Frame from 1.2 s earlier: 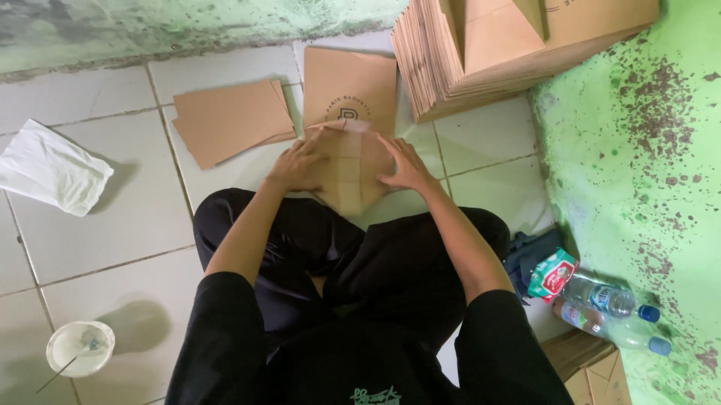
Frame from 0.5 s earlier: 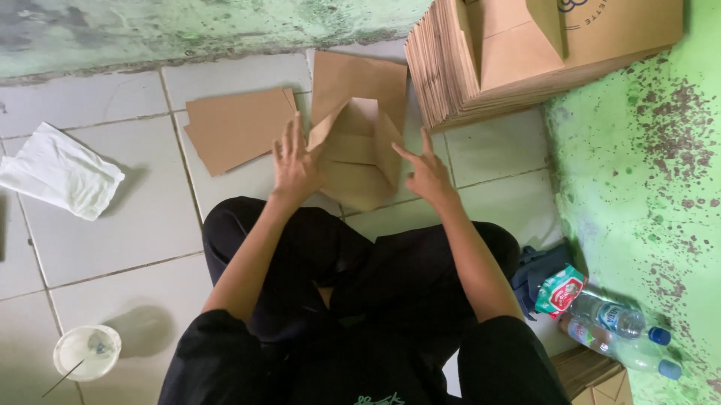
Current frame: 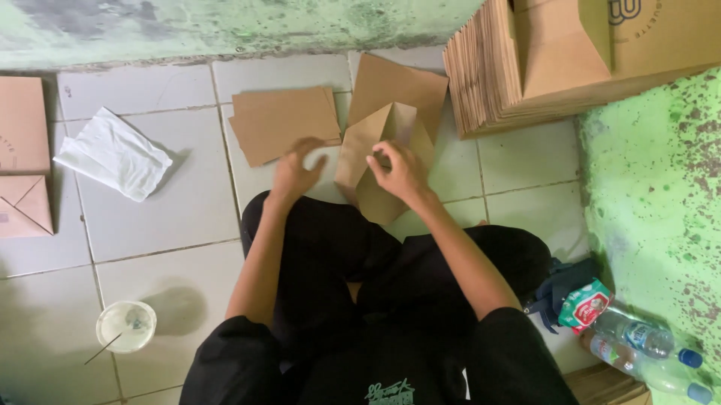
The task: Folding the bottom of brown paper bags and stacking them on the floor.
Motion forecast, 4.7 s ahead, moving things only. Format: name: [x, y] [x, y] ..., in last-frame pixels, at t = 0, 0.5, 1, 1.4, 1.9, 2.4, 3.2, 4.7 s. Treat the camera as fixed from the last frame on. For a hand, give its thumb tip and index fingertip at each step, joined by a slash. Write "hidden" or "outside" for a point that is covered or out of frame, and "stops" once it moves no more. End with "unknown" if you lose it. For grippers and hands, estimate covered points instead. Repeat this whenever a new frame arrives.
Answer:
rectangular brown cardboard insert: [284, 125] [280, 124] [274, 129] [298, 138] [373, 162] [374, 168] [395, 172] hidden
left hand: [326, 159]/[326, 142] [267, 158]/[244, 141] [241, 152]/[225, 134] [263, 148]/[248, 136] [328, 167]/[321, 155] [333, 169]/[327, 156] [384, 195]/[373, 174] [368, 167]/[367, 157]
right hand: [369, 158]/[375, 149] [321, 140]/[335, 123] [325, 132]/[332, 116] [407, 150]/[423, 131] [421, 161]/[431, 160] [424, 161]/[432, 159] [415, 158]/[432, 157] [387, 171]/[381, 154]

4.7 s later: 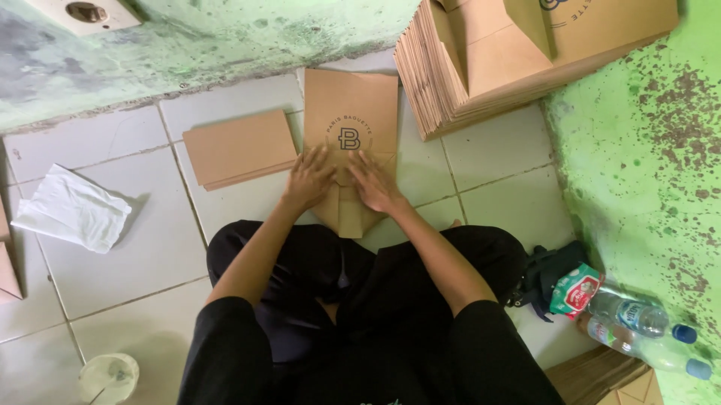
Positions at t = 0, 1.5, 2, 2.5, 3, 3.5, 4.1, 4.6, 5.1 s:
brown paper bag with logo: [350, 146] [352, 139] [355, 138] [348, 140] [350, 138] [344, 136] [440, 75] outside [525, 6]
left hand: [335, 176]/[333, 166] [319, 193]/[320, 179] [335, 202]/[336, 176] [305, 195]/[315, 188] [312, 194]/[331, 172] [327, 195]/[333, 166] [313, 108]/[325, 109] [473, 40]/[427, 25] [458, 50]/[428, 42]
right hand: [353, 178]/[345, 162] [376, 196]/[372, 185] [351, 203]/[364, 182] [385, 208]/[371, 198] [388, 208]/[368, 180] [356, 169]/[386, 143] [505, 165]/[501, 139] [682, 35]/outside [488, 62]/[515, 44]

